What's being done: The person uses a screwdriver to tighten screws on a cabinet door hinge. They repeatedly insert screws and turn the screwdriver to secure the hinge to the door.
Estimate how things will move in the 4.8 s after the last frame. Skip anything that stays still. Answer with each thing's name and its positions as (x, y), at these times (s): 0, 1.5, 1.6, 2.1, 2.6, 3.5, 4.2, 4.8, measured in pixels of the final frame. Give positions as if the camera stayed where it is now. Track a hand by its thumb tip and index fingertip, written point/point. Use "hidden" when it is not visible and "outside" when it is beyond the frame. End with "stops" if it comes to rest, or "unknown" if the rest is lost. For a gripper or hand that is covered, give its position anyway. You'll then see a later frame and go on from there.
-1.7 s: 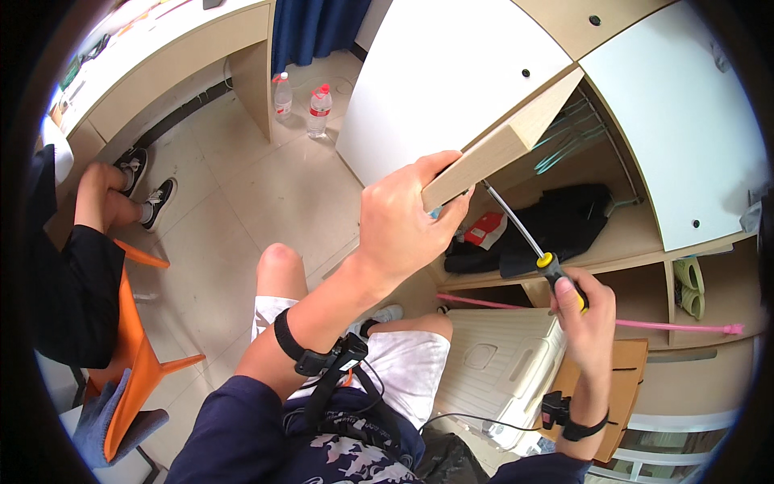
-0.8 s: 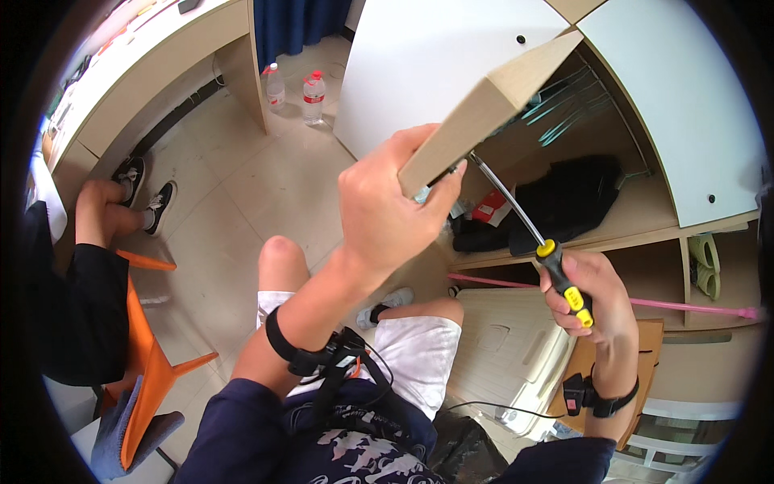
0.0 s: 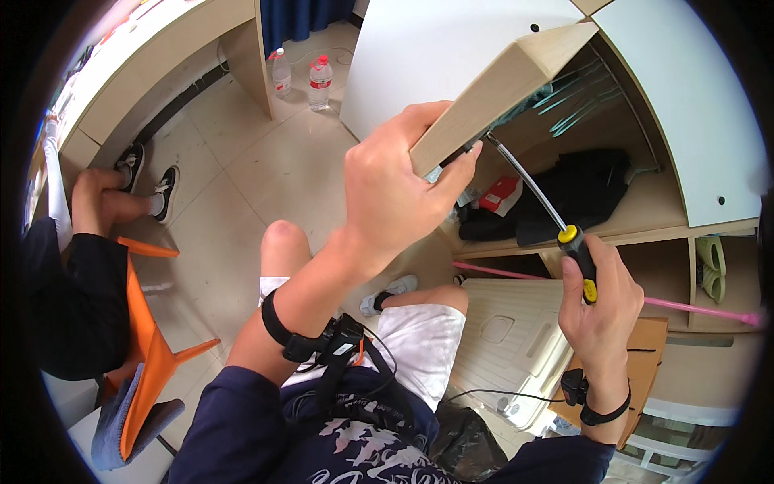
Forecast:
black and yellow screwdriver: (566, 232) (558, 240) (560, 243) (556, 248) (581, 347) (566, 423) (557, 362) (561, 366)
light wooden cabinet door: (502, 97) (513, 106) (518, 107) (512, 104) (460, 91) (452, 140) (463, 131) (453, 125)
left hand: (467, 149)/(454, 116) (459, 151)/(451, 113) (460, 153)/(451, 113) (455, 151)/(446, 113) (450, 118)/(405, 88) (393, 62)/(352, 56) (400, 67)/(358, 45) (381, 93)/(349, 68)
right hand: (565, 260)/(582, 240) (577, 234)/(549, 271) (578, 231)/(550, 269) (577, 239)/(548, 285) (596, 354)/(565, 363) (562, 416)/(556, 420) (553, 370)/(559, 367) (558, 372)/(563, 371)

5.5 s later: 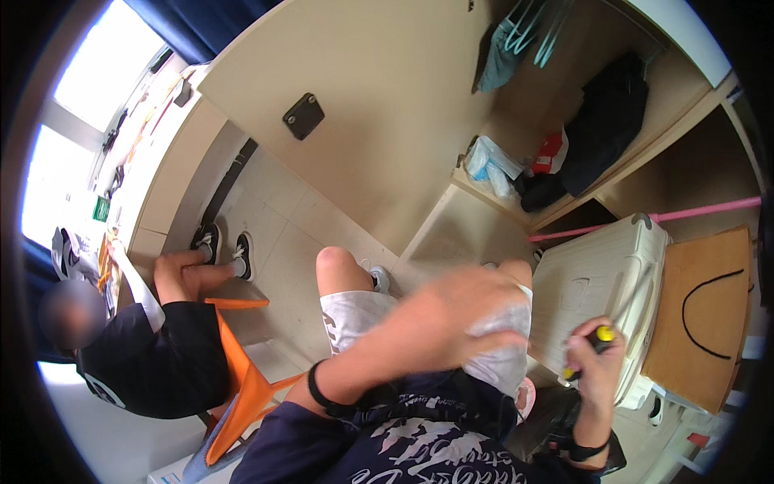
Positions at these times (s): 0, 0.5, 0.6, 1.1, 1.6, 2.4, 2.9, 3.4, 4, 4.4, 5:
black and yellow screwdriver: (606, 333) (551, 313) (540, 319) (494, 340) (485, 336) (462, 302) (452, 277) (415, 212) (405, 190) (419, 163) (422, 187)
light wooden cabinet door: (369, 109) (369, 109) (369, 109) (369, 109) (369, 109) (369, 109) (369, 109) (369, 109) (369, 109) (369, 109) (334, 82)
small metal screw: hidden hidden hidden hidden (433, 270) (402, 239) (380, 207) (330, 122) (311, 115) (311, 114) (325, 126)
left hand: (499, 318)/(500, 285) (497, 320)/(504, 306) (478, 301)/(491, 287) (431, 276)/(436, 253) (433, 277)/(436, 265) (401, 243)/(404, 236) (377, 207)/(382, 205) (319, 138)/(343, 116) (300, 131)/(322, 110) (296, 127)/(309, 106) (302, 138)/(268, 122)
right hand: (574, 335)/(584, 335) (513, 317)/(521, 315) (508, 323)/(510, 317) (476, 357)/(495, 330) (478, 352)/(493, 330) (457, 321)/(471, 294) (449, 299)/(460, 265) (417, 236)/(427, 203) (410, 220)/(419, 187) (471, 233)/(503, 170) (466, 255)/(477, 218)

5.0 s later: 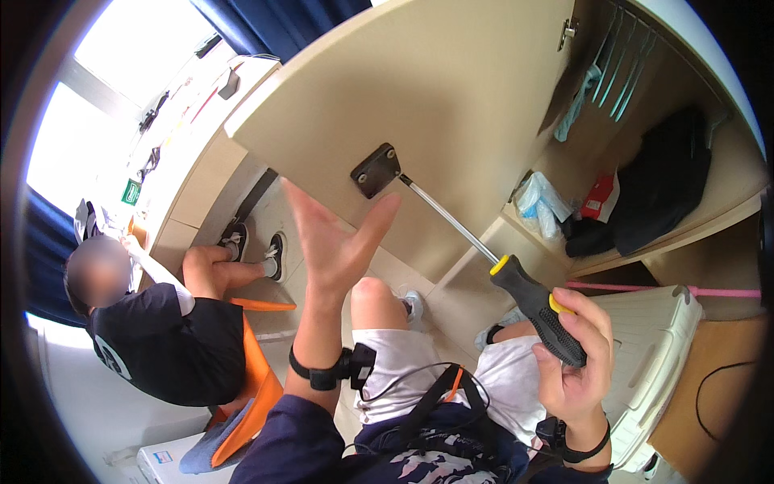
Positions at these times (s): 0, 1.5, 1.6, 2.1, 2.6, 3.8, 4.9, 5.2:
black and yellow screwdriver: (498, 265) (539, 265) (535, 265) (543, 265) (547, 265) (546, 265) (549, 270) (549, 274)
light wooden cabinet door: (423, 133) (441, 137) (442, 137) (448, 136) (449, 136) (454, 134) (454, 129) (455, 135)
small metal screw: (398, 174) (437, 181) (437, 181) (444, 182) (447, 181) (448, 186) (441, 191) (443, 192)
left hand: (369, 185)/(329, 157) (423, 201)/(407, 193) (422, 200)/(407, 192) (426, 204)/(411, 195) (428, 204)/(414, 187) (434, 206)/(418, 190) stops
right hand: (528, 342)/(552, 318) (564, 330)/(591, 304) (551, 328)/(587, 296) (553, 330)/(588, 296) (562, 320)/(592, 302) (585, 265)/(568, 303) (563, 314)/(569, 288) (562, 308)/(571, 293)

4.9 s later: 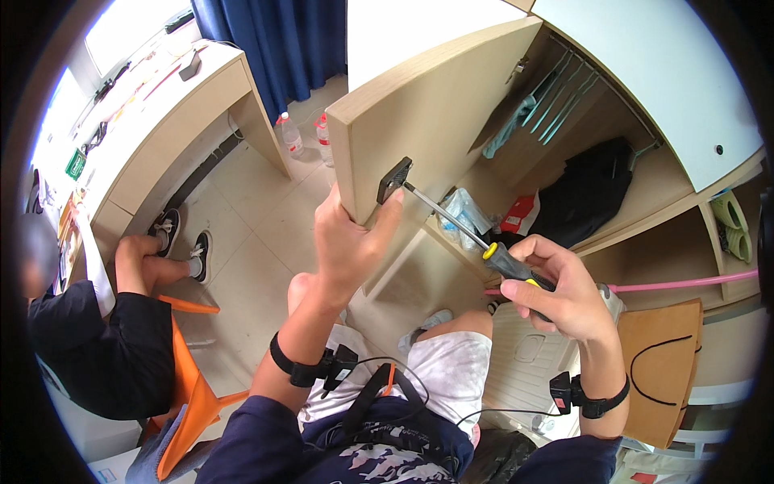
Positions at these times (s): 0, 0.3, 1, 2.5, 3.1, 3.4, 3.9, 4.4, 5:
black and yellow screwdriver: (490, 250) (490, 254) (478, 253) (604, 364) (602, 357) (603, 359) (590, 413) (601, 379) (601, 360)
light wooden cabinet door: (423, 136) (425, 140) (423, 145) (457, 172) (455, 187) (446, 187) (402, 159) (436, 179) (447, 180)
left hand: (393, 198)/(383, 187) (396, 198)/(383, 183) (390, 191)/(374, 172) (350, 141)/(318, 140) (344, 138)/(313, 132) (340, 134)/(298, 128) (275, 96)/(239, 93) (335, 126)/(288, 108) (327, 143)/(291, 130)
right hand: (505, 282)/(506, 266) (504, 277)/(508, 269) (490, 284)/(502, 272) (598, 375)/(605, 374) (599, 371)/(602, 366) (597, 373)/(603, 371) (584, 416)/(591, 417) (591, 387)/(599, 385) (596, 370)/(603, 366)

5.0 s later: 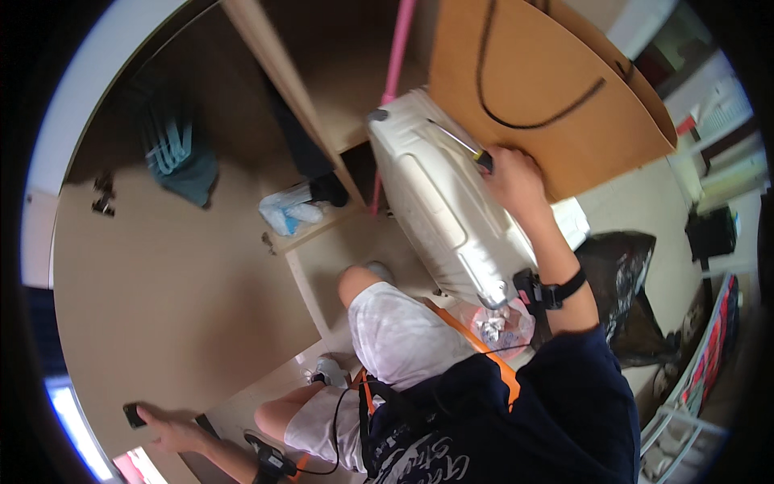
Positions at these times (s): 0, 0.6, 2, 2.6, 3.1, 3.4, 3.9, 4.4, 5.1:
black and yellow screwdriver: (478, 155) (487, 153) (295, 395) (300, 407) (287, 422) (230, 435) (185, 411) (184, 409) (185, 396)
light wooden cabinet door: (175, 309) (142, 332) (133, 375) stops
small metal screw: hidden hidden hidden (214, 435) (209, 434) (175, 422) (149, 410) (150, 407) (151, 403)
left hand: (138, 406)/(137, 410) (148, 404)/(147, 410) (216, 426)/(214, 419) (206, 438)/(211, 427) (202, 438)/(210, 427) (178, 427)/(177, 420) (153, 413)/(147, 408) (154, 409)/(148, 406) (179, 425)/(167, 431)
right hand: (486, 170)/(490, 155) (497, 164)/(500, 154) (299, 415)/(301, 405) (301, 430)/(307, 410) (293, 440)/(302, 435) (247, 432)/(234, 411) (238, 420)/(216, 394) (236, 419)/(213, 394) (228, 400)/(196, 414)

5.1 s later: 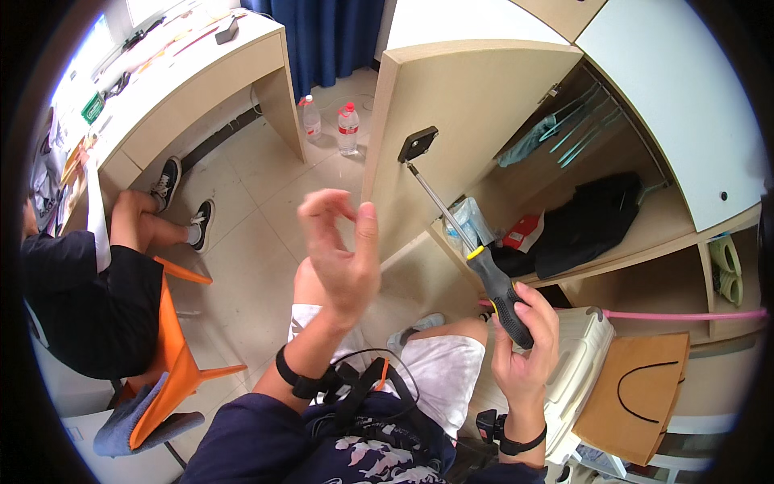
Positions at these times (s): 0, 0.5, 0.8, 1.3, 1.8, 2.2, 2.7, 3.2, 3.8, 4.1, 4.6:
light wooden cabinet door: (450, 136) (455, 135) (455, 137) (444, 128) (444, 128) (444, 128) (444, 128) (444, 128) (444, 128) (444, 128) (448, 120)
left hand: (380, 209)/(347, 175) (407, 172)/(393, 147) (410, 181)/(391, 150) (462, 262)/(485, 255) (464, 265)/(483, 258) (464, 256)/(482, 243) (462, 259)/(484, 244) (460, 255)/(480, 247) (467, 263)/(482, 256) (407, 181)/(341, 116) (413, 161)/(412, 147)
right hand: (499, 315)/(518, 302) (491, 321)/(533, 293) (554, 300)/(499, 340) (548, 283)/(487, 340) (495, 332)/(498, 306) (499, 317)/(521, 285) (489, 319)/(511, 294) (493, 317)/(505, 295) (461, 325)/(500, 290) (499, 295)/(503, 279) (491, 285)/(497, 276)

